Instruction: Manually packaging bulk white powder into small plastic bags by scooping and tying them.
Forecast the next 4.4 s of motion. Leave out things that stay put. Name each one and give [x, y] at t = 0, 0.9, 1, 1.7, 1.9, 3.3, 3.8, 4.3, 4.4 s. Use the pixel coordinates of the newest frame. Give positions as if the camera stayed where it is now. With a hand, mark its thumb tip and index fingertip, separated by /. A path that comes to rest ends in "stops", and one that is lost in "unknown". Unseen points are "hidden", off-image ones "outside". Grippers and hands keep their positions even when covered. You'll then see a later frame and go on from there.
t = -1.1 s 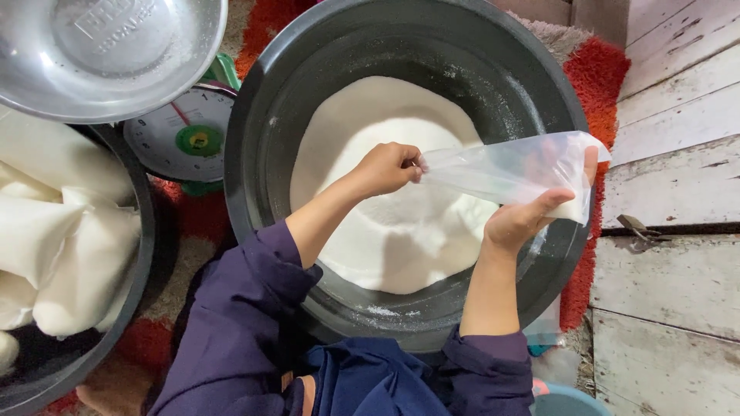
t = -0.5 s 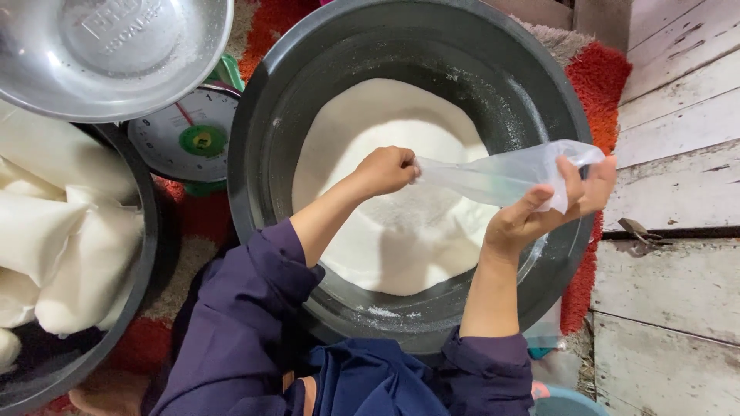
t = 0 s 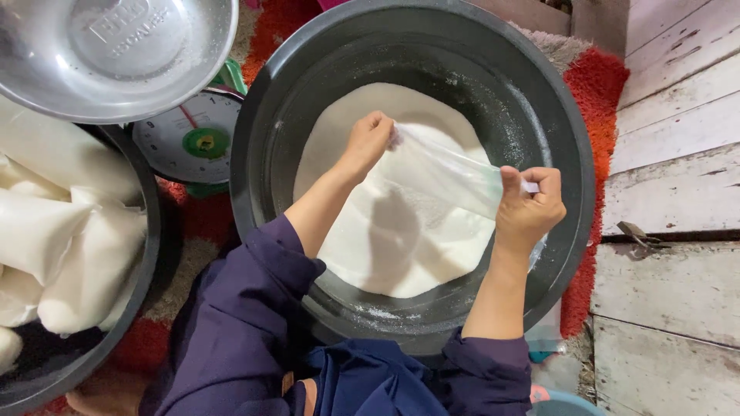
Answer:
clear plastic bag: [453, 173] [469, 162] [475, 168] [472, 152] [472, 166] [485, 167] [474, 162] [475, 150] [478, 146]
left hand: [392, 126]/[399, 134] [416, 144]/[421, 108] [412, 147]/[421, 133] [397, 123]/[404, 117] [397, 112]/[398, 108] [419, 136]/[422, 116] [404, 129]/[397, 91] [405, 103]/[418, 95] [424, 140]/[416, 97]
right hand: [499, 163]/[519, 187] [541, 164]/[564, 156] [548, 165]/[576, 159] [551, 159]/[545, 166] [569, 164]/[552, 170] [567, 164]/[554, 171] [540, 157]/[545, 157] [565, 179]/[570, 159] [554, 180]/[568, 154]

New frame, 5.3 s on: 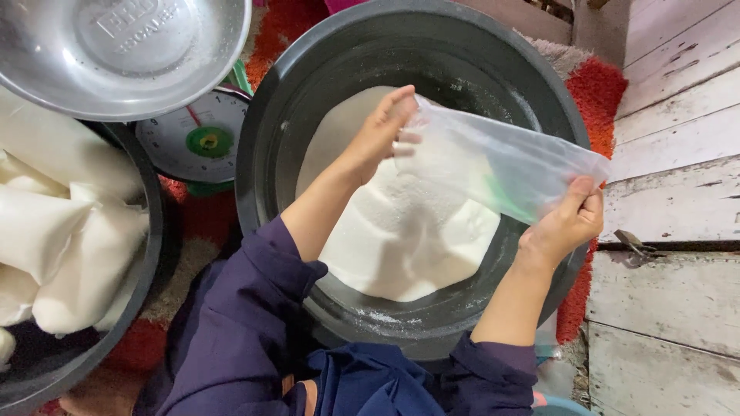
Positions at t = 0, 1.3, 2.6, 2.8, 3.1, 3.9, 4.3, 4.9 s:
clear plastic bag: [499, 162] [509, 165] [506, 165] [511, 161] [502, 156] [544, 177] [666, 302] hidden
left hand: [412, 106]/[411, 90] [410, 132]/[423, 116] [409, 139]/[421, 120] [410, 138]/[421, 114] [405, 112]/[409, 86] [406, 159]/[427, 148] [522, 306]/[533, 295] [633, 387]/[612, 371]
right hand: [586, 177]/[564, 184] [588, 174]/[562, 177] [583, 178]/[564, 180] [591, 183]/[570, 189] [579, 179]/[559, 176] [620, 204]/[594, 200] [698, 384]/[700, 368] [669, 346]/[692, 344]

